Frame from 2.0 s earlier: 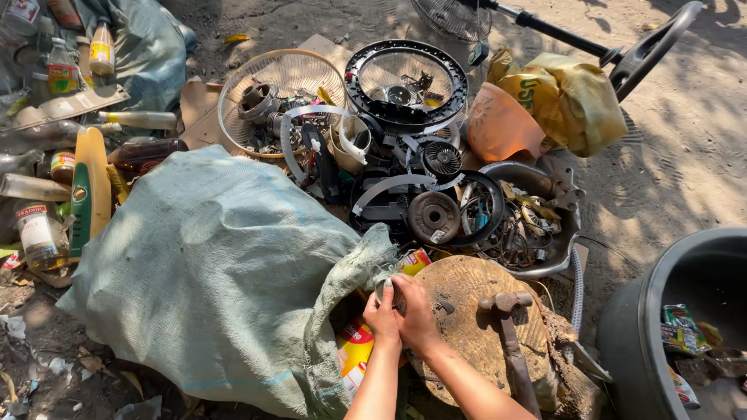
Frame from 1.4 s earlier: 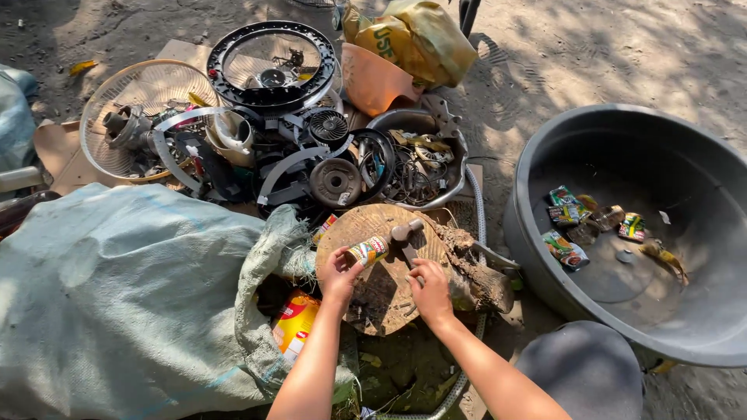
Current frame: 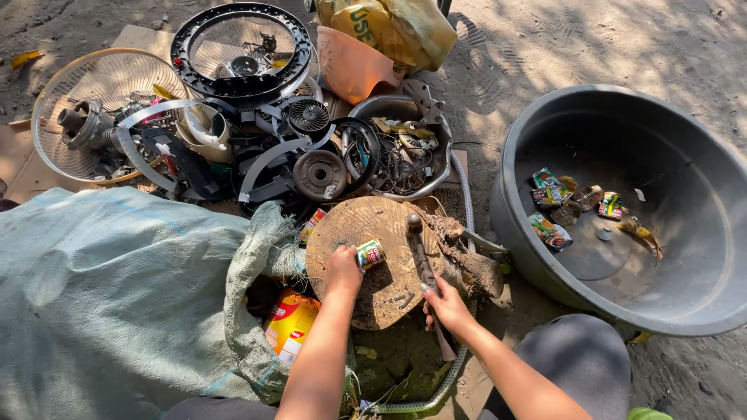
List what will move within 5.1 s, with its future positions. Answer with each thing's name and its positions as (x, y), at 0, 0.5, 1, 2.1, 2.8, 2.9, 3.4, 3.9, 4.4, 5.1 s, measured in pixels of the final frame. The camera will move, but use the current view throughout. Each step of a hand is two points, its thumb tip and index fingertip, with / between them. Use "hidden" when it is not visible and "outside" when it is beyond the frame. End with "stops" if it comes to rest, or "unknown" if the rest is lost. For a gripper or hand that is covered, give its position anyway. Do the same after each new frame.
rusty ball-peen hammer: (427, 275) (434, 276) (444, 271) (424, 284) (425, 282) (429, 277) (420, 284) (416, 285) (428, 276) (425, 282)
left hand: (357, 270)/(356, 256) (362, 255)/(367, 252) (363, 267)/(361, 252) stops
right hand: (423, 288)/(427, 276) (421, 282)/(424, 295) (424, 303)/(428, 299) (423, 322)/(423, 312) (427, 315)/(430, 310) (425, 312)/(425, 307) (417, 320)/(419, 314) (414, 316)/(415, 315) (420, 308)/(422, 310) (423, 315)/(426, 315)

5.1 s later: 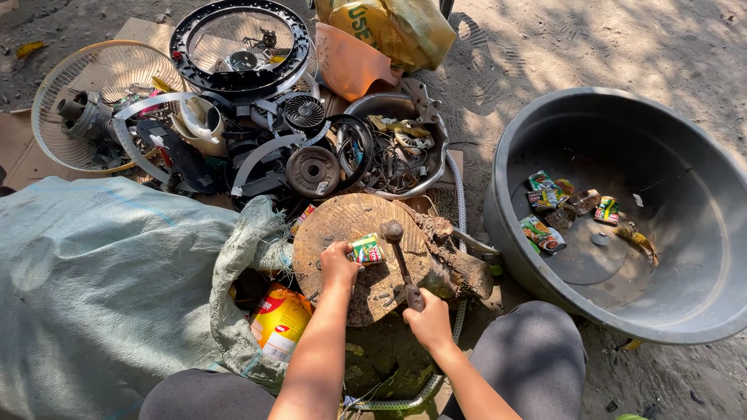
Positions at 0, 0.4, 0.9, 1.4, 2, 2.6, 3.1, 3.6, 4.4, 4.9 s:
small tin can with green and white label: (365, 250) (365, 250) (366, 251) (367, 250) (358, 243) (366, 256) (363, 274) (367, 273) stops
rusty ball-peen hammer: (407, 278) (402, 279) (420, 280) (416, 279) (412, 279) (409, 286) (403, 314) (412, 311) (402, 310) (409, 302)
left hand: (356, 267)/(351, 246) (360, 269)/(352, 252) (361, 269)/(352, 252) (364, 268)/(353, 247) (353, 253)/(339, 237) (352, 267)/(358, 262) (348, 288)/(354, 274) (349, 269)/(348, 268) stops
right hand: (411, 313)/(414, 313) (409, 316)/(411, 311) (424, 308)/(421, 310) (423, 307)/(419, 310) (420, 308)/(415, 309) (413, 318)/(412, 317) (397, 350)/(399, 339) (405, 340)/(410, 346) (402, 342)/(407, 344) (405, 332)/(412, 333)

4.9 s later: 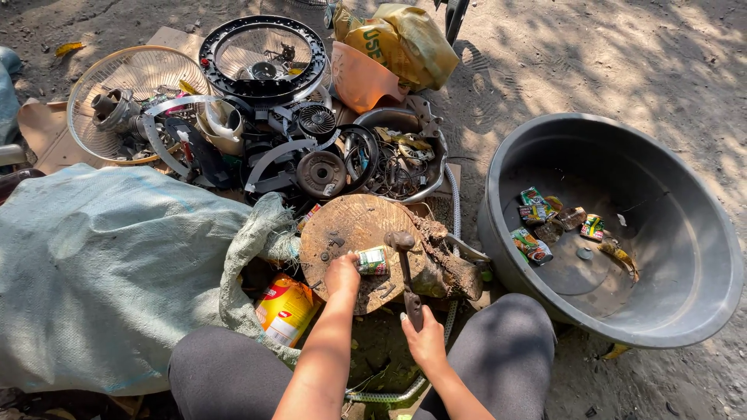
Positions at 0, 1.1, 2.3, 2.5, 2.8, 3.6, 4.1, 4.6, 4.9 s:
rusty ball-peen hammer: (410, 291) (403, 300) (402, 297) (405, 287) (402, 297) (396, 298) (413, 289) (403, 304) (408, 287)
left hand: (350, 263)/(357, 258) (352, 270)/(358, 263) (343, 299)/(357, 266) stops
right hand: (404, 319)/(411, 320) (402, 330)/(408, 331) (402, 329)/(408, 330) (400, 322)/(405, 324) (400, 327)/(404, 325) (396, 325)/(400, 324) (407, 324)/(410, 326) (404, 338)/(407, 339) (403, 319)/(407, 321)

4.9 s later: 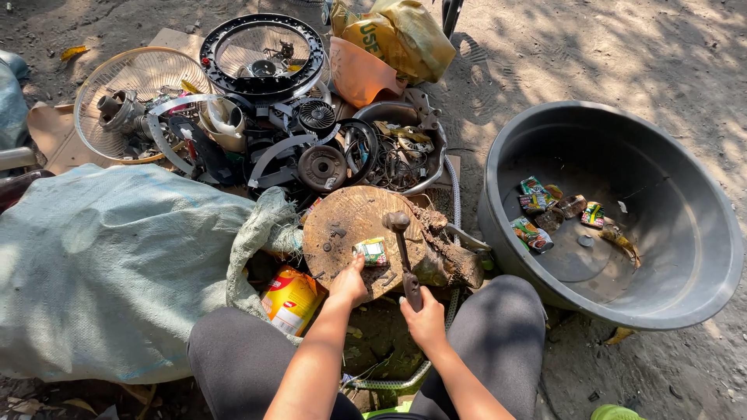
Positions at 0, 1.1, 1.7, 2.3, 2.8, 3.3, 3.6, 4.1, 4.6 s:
rusty ball-peen hammer: (407, 271) (400, 281) (408, 284) (402, 278) (404, 287) (403, 279) (409, 289) (414, 289) (415, 287)
left hand: (349, 287)/(360, 254) (354, 285)/(360, 255) (348, 285)/(360, 253) (348, 288)/(359, 252) (350, 290)/(360, 253) (349, 294)/(361, 255) (350, 290)/(361, 255) (344, 273)/(357, 244) (361, 271)/(363, 255)
right hand: (403, 302)/(408, 303) (402, 305)/(408, 305) (404, 317)/(408, 318) (402, 314)/(405, 315) (406, 320)/(408, 321) (403, 313)/(406, 310) (411, 324)/(413, 325) stops

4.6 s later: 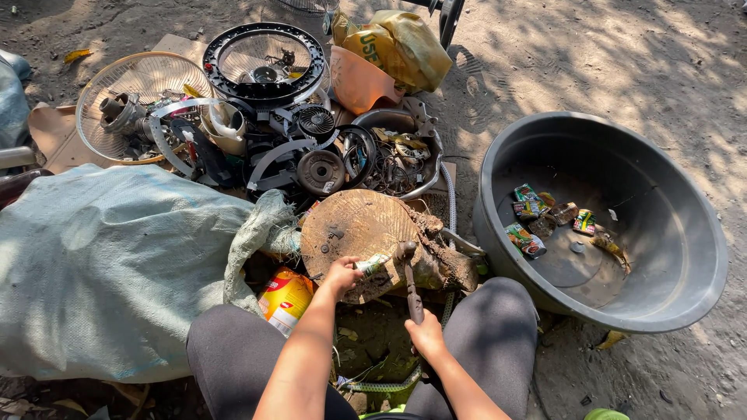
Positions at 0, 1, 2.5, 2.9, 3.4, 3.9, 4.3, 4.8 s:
rusty ball-peen hammer: (412, 292) (412, 294) (406, 269) (402, 288) (406, 262) (397, 284) (409, 285) (404, 302)
left hand: (359, 275)/(360, 259) (359, 294)/(351, 262) (351, 299)/(357, 262) (352, 301)/(359, 266) (353, 301)/(360, 265) (353, 304)/(362, 268) (355, 307)/(365, 269) (354, 286)/(357, 259)
right hand: (411, 324)/(412, 325) (408, 326)/(410, 326) (404, 304)/(406, 304) (408, 321)/(410, 321) (400, 292)/(404, 290) (403, 316)/(406, 317) (407, 321)/(409, 319) (403, 335)/(404, 334)

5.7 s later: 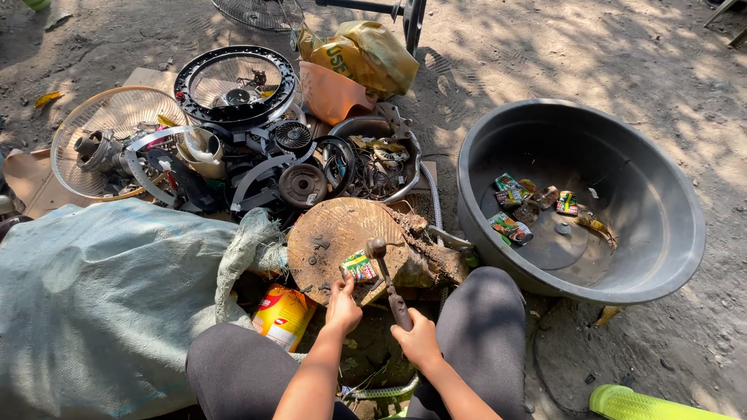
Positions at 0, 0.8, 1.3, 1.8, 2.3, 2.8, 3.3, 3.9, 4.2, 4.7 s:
rusty ball-peen hammer: (392, 293) (391, 293) (384, 297) (387, 311) (397, 302) (401, 301) (404, 300) (402, 301) (402, 300) (389, 279)
left hand: (346, 307)/(352, 277) (344, 313)/(352, 278) (350, 308)/(350, 279) (344, 314)/(351, 278) (338, 303)/(339, 270) (351, 287)/(339, 269) (338, 264)/(345, 277) (340, 272)/(338, 264) (354, 289)/(340, 270) (340, 304)/(340, 270)
right hand: (397, 329)/(399, 326) (396, 327)/(399, 326) (394, 328)/(395, 321) (393, 345)/(393, 340) (399, 334)/(402, 334) (402, 333)/(406, 332) (402, 330)/(409, 329) (403, 332)/(407, 332) (403, 332)/(406, 331) (390, 314)/(393, 311)

